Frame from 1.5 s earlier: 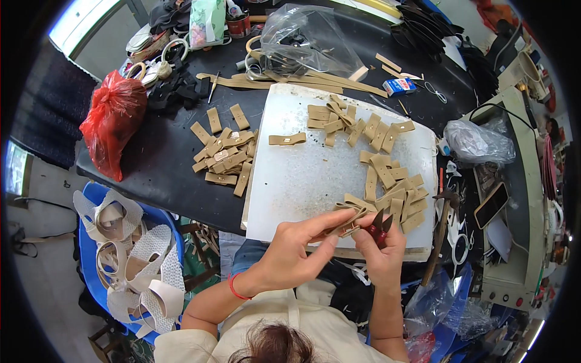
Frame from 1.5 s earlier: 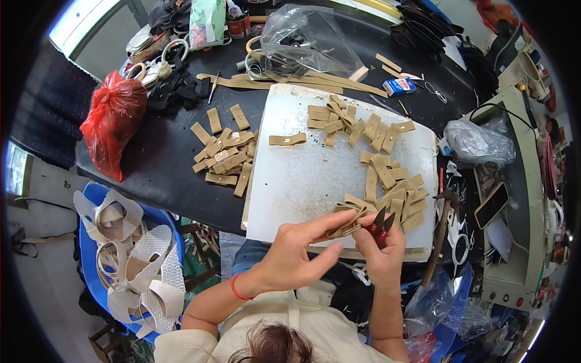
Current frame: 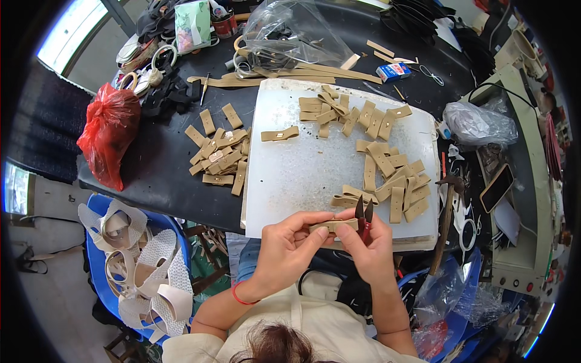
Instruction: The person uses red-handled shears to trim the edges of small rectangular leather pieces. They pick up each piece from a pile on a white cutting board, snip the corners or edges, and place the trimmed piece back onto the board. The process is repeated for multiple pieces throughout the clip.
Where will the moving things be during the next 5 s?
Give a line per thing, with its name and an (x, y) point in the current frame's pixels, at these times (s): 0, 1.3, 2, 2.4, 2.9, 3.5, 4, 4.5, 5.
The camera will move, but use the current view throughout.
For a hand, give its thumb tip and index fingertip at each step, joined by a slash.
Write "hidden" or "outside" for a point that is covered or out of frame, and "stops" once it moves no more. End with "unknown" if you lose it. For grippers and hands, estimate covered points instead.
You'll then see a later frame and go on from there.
red-handled shears: (364, 222) (372, 197) (366, 226) (366, 217) (346, 213) (354, 232) (347, 243) (370, 244) (390, 221)
tan leather piece: (333, 227) (225, 162) stops
tan leather piece: (386, 126) (344, 208) (334, 208) (332, 217) (332, 205) (336, 216) (332, 218) (343, 227) (339, 180)
left hand: (326, 231)/(331, 214) (341, 217)/(342, 190) (333, 217)/(331, 205) (333, 224)/(340, 206) (327, 215)/(332, 194) (326, 215)/(341, 210) (322, 223)/(332, 221) (334, 232)/(339, 217) (317, 169)/(321, 155)
right hand: (339, 226)/(341, 216) (354, 197)/(352, 177) (344, 226)/(358, 212) (349, 211)/(355, 196) (341, 218)/(354, 204) (341, 230)/(349, 202) (335, 231)/(339, 207) (342, 239)/(352, 214) (363, 214)/(373, 203)

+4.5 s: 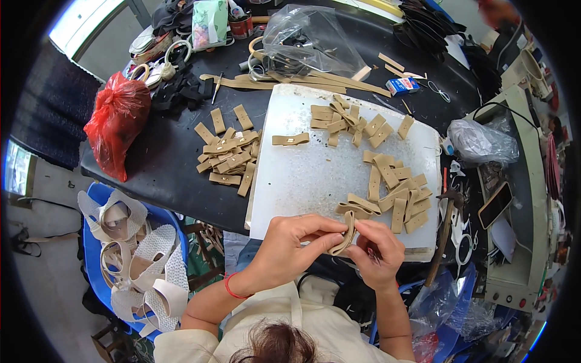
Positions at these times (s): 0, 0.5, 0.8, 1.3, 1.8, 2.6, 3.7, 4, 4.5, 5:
red-handled shears: (371, 251) (391, 231) (386, 234) (391, 222) (384, 207) (385, 224) (379, 241) (373, 263) (338, 238) (367, 230)
tan leather piece: (346, 234) (344, 188) (339, 175) stops
tan leather piece: hidden hidden (340, 116) (357, 208) (349, 212) (347, 220) (331, 234) (334, 232) (315, 214) hidden
small gold metal clasp: hidden (372, 215) (358, 222) (357, 216) (351, 216) hidden hidden hidden hidden hidden
left hand: (338, 238)/(344, 224) (325, 176)/(330, 163) (333, 135)/(336, 124) (343, 216)/(351, 203) (348, 225)/(348, 209) (342, 231)/(347, 212) (332, 236)/(338, 227) (329, 235)/(336, 216) (298, 218)/(305, 208) (256, 158)/(253, 141)
right hand: (344, 245)/(356, 222) (365, 223)/(376, 213) (364, 228)/(368, 218) (363, 218)/(368, 207) (360, 217)/(358, 203) (360, 224)/(361, 212) (345, 240)/(350, 230) (347, 244)/(355, 236) (342, 232)/(335, 205) (395, 129)/(399, 128)

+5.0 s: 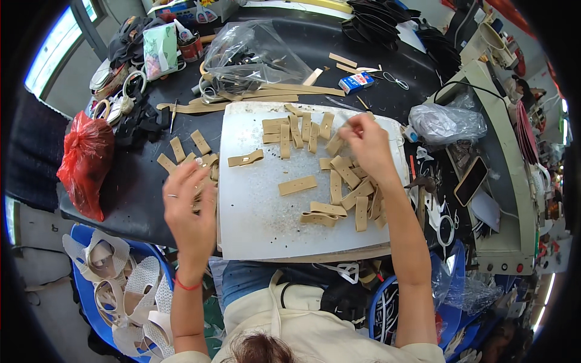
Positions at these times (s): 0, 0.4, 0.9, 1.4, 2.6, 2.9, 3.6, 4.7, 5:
red-handled shears: (330, 234) (351, 222) (310, 229) hidden hidden hidden (351, 237) (357, 240) (362, 223)
tan leather piece: (337, 142) (308, 216) (289, 232) (293, 235) (294, 217) (301, 219) (343, 217) (328, 216) hidden
left hand: (210, 186)/(204, 170) (306, 222)/(302, 202) (286, 219)/(293, 205) (290, 224)/(295, 210) (297, 225)/(298, 202) (293, 223)/(303, 210) (323, 224)/(328, 211) (327, 220)/(333, 216) (302, 164)/(291, 157)
right hand: (343, 128)/(348, 125) (324, 220)/(328, 223) (312, 240)/(316, 218) (309, 242)/(317, 229) (310, 223)/(316, 213) (319, 234)/(322, 215) (341, 232)/(346, 207) (330, 232)/(340, 211) (336, 224)/(340, 213)

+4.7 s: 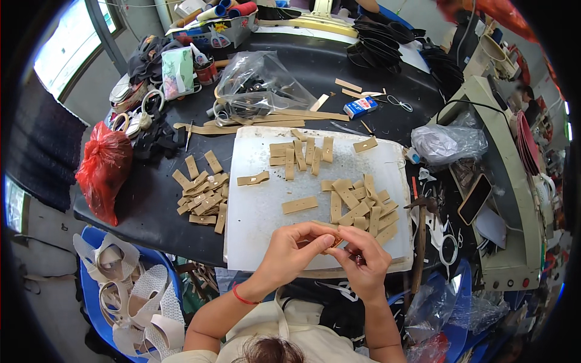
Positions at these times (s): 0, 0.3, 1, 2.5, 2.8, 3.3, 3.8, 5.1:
red-handled shears: (358, 258) (364, 242) (358, 246) (370, 233) (365, 238) (356, 233) (349, 229) (345, 235)
tan leather piece: hidden hidden (333, 223) (336, 240) (329, 242) (343, 235) (313, 230) hidden
left hand: (330, 237)/(336, 234) (311, 185)/(301, 178) (311, 227)/(317, 217) (325, 246)/(331, 233) (316, 243)/(326, 231) (330, 245)/(333, 237) (309, 241)/(308, 236) (304, 170)/(308, 160)
right hand: (333, 249)/(343, 230) (340, 242)/(343, 232) (333, 243)/(338, 235) (338, 249)/(345, 235) (337, 246)/(341, 230) (352, 233)/(347, 237) (328, 232)/(328, 227) (353, 232)/(348, 211)

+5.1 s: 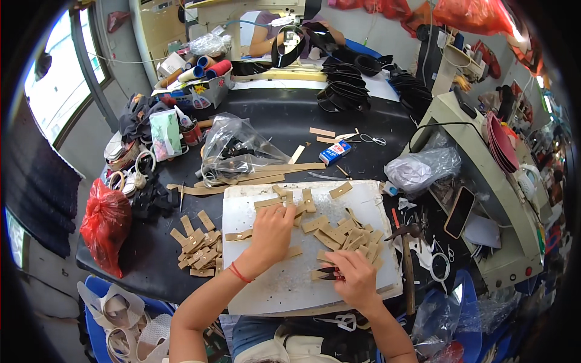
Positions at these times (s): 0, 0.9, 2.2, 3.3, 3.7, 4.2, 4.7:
red-handled shears: (331, 273) (313, 290) (325, 277) (329, 278) (341, 282) (354, 286) (391, 272)
tan leather piece: (298, 210) (296, 258) (288, 250) (288, 250) (288, 250) (288, 250) (294, 259)
tan leather piece: hidden hidden (292, 274) (301, 282) (305, 279) (337, 274) (332, 263)
small gold metal clasp: hidden hidden hidden hidden hidden (342, 276) (359, 275)
left hand: (289, 220)/(292, 211) (296, 262)/(298, 247) (301, 276)/(295, 263) (294, 288)/(300, 276) (299, 291)/(302, 273) (329, 289)/(334, 267) (321, 242)/(325, 227)
right hand: (339, 269)/(330, 252) (317, 282)/(306, 261) (307, 278)/(313, 269) (311, 284)/(312, 268) (311, 282)/(317, 267) (334, 282)/(346, 270) (362, 281)/(365, 267)

